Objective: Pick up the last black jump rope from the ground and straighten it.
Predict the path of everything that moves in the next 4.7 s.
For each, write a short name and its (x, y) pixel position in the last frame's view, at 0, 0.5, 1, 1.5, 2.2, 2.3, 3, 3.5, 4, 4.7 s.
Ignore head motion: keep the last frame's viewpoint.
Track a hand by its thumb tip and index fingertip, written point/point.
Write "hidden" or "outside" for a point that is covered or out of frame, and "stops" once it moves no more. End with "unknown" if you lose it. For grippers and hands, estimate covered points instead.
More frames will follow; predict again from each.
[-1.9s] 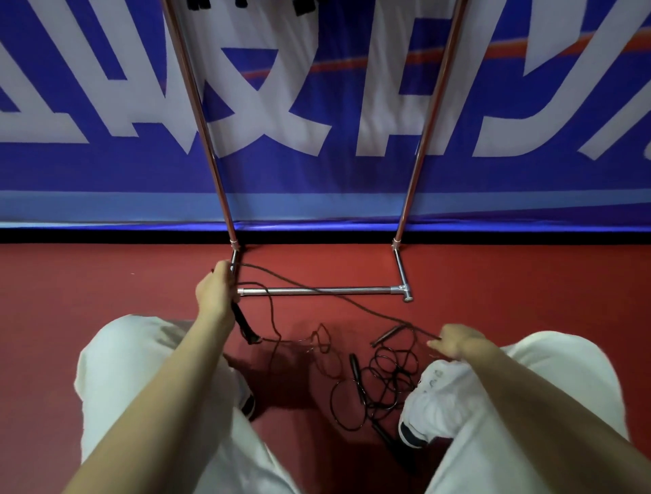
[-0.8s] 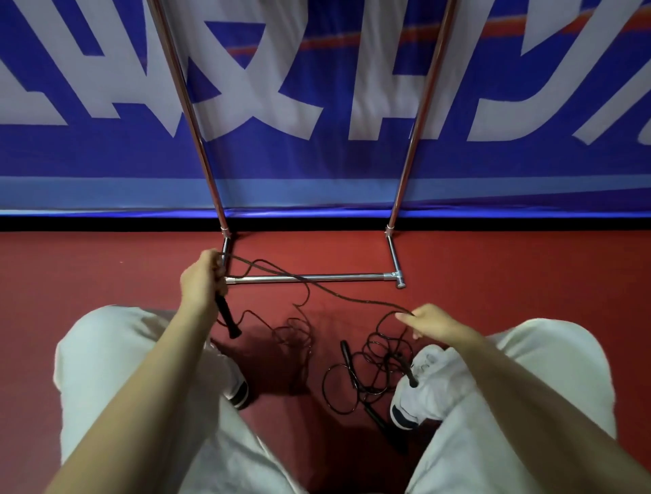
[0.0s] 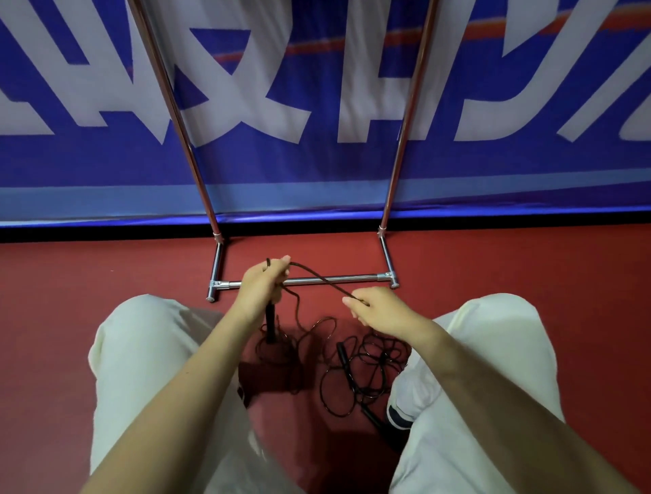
black jump rope: (273, 311) (267, 328) (282, 331) (319, 331) (320, 334) (312, 330) (291, 300) (303, 310) (299, 309) (300, 286)
left hand: (287, 257)/(282, 272) (273, 283)/(277, 288) (301, 283)/(311, 296) (323, 294)/(328, 314) (344, 291)/(343, 317) (338, 298)/(337, 310) (298, 259)/(304, 271) (330, 271)/(333, 288) (330, 275)/(327, 292) (289, 246)/(305, 241)
right hand: (344, 301)/(362, 317) (372, 291)/(381, 303) (366, 287)/(358, 292) (354, 293)/(351, 297) (340, 292)/(334, 305) (338, 294)/(335, 309) (334, 290)/(329, 302) (348, 279)/(348, 289) (359, 270)/(354, 281) (318, 293)/(312, 311)

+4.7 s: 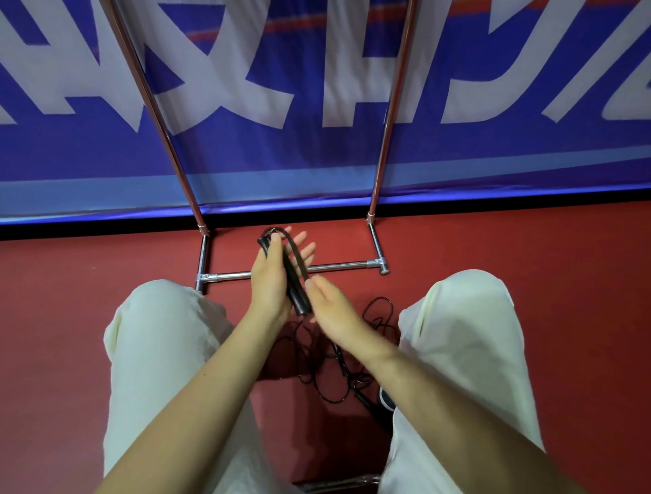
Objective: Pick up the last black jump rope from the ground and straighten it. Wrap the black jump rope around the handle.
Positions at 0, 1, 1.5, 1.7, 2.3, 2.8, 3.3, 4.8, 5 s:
black jump rope: (289, 276) (296, 265) (268, 260) (261, 268) (303, 285) (307, 275) (273, 251) (308, 300) (309, 291)
left hand: (276, 235)/(292, 229) (305, 245)/(326, 248) (273, 243)/(288, 240) (256, 252)/(266, 260) (317, 276)/(312, 283) (330, 256)/(321, 266) (275, 236)/(270, 239) (324, 292)/(316, 302) (328, 277)/(322, 289)
right hand: (307, 282)/(302, 301) (343, 259)/(325, 275) (316, 288)/(321, 283) (309, 301)/(310, 293) (343, 296)/(348, 302) (333, 276)/(321, 281) (321, 271)/(318, 276) (335, 296)/(345, 305) (334, 284)/(339, 302)

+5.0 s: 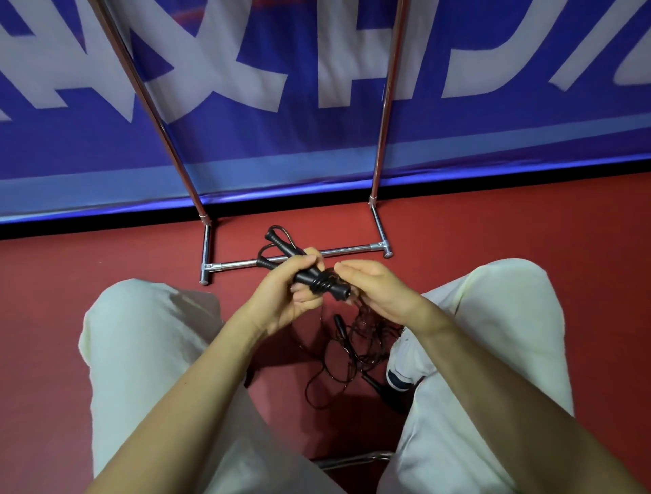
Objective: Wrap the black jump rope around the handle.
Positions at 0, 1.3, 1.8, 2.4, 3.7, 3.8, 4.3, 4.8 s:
black jump rope: (307, 274) (273, 253) (313, 289) (316, 282) (342, 266) (344, 265) (343, 267) (316, 251)
left hand: (324, 259)/(320, 272) (270, 235)/(278, 249) (327, 275)/(323, 294) (312, 242)/(337, 276) (327, 258)/(344, 275) (326, 258)/(343, 277) (333, 254)/(361, 278) (303, 240)/(320, 256)
right hand: (333, 267)/(338, 285) (320, 292)/(309, 304) (328, 293)/(333, 301) (327, 280)/(316, 274) (340, 249)/(345, 264) (345, 247)/(355, 265) (350, 247)/(348, 260) (343, 255)/(346, 272)

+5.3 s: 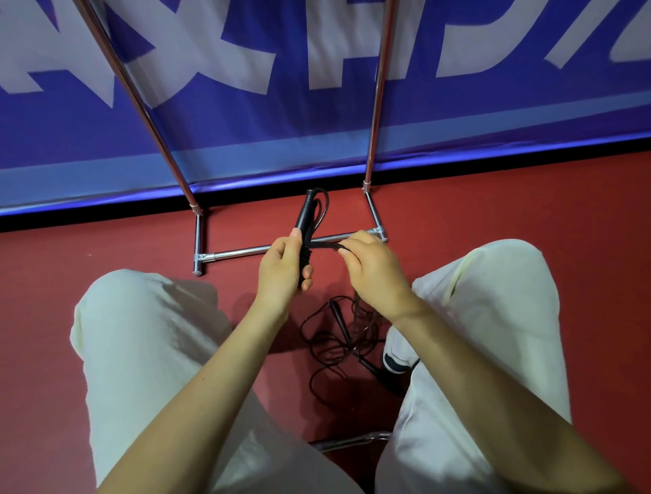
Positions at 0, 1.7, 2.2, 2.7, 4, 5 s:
black jump rope: (306, 236) (324, 250) (314, 246) (305, 238) (335, 247) (308, 239)
right hand: (344, 247)/(339, 254) (331, 241)/(335, 244) (320, 244)/(325, 250) (336, 239)/(324, 245) (336, 234)/(340, 249) (336, 233)/(338, 241)

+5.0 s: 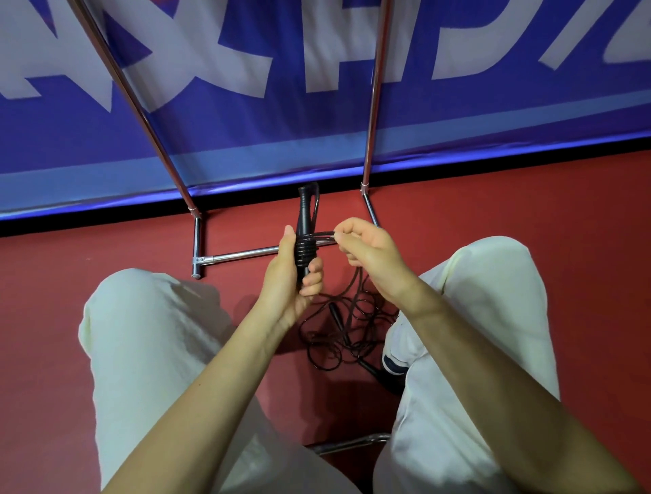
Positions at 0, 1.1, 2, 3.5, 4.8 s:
black jump rope: (305, 240) (305, 248) (310, 249) (322, 252) (319, 256)
left hand: (292, 226)/(311, 249) (284, 234)/(317, 253) (315, 230)/(343, 256) (324, 252)/(336, 268) (306, 231)/(338, 287)
right hand: (333, 235)/(335, 242) (314, 245)/(316, 246) (317, 238)/(303, 228) (323, 248)/(320, 239) (326, 245)/(327, 259)

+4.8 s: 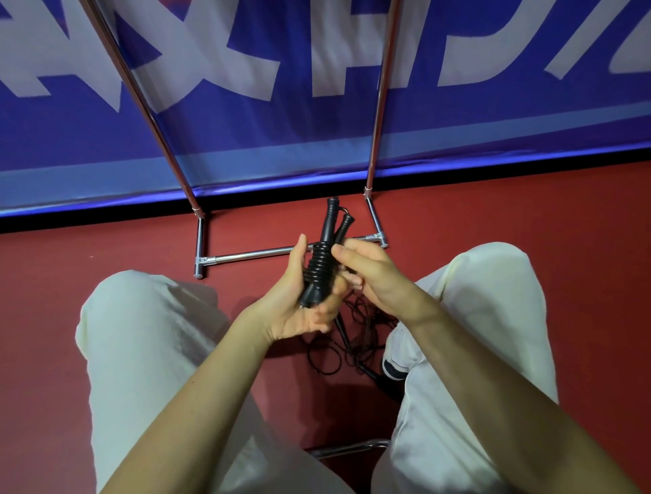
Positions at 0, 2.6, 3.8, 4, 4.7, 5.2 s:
black jump rope: (322, 260) (313, 262) (304, 272) (303, 263) (326, 269) (304, 266)
left hand: (311, 235)/(341, 291) (304, 236)/(325, 260) (298, 241)/(319, 268) (298, 238)/(319, 257) (310, 249)/(339, 280) (289, 237)/(324, 262)
right hand: (330, 249)/(330, 263) (330, 254)/(343, 263) (323, 260)/(332, 274) (332, 248)/(333, 262) (323, 255)/(330, 257) (325, 258)/(327, 261)

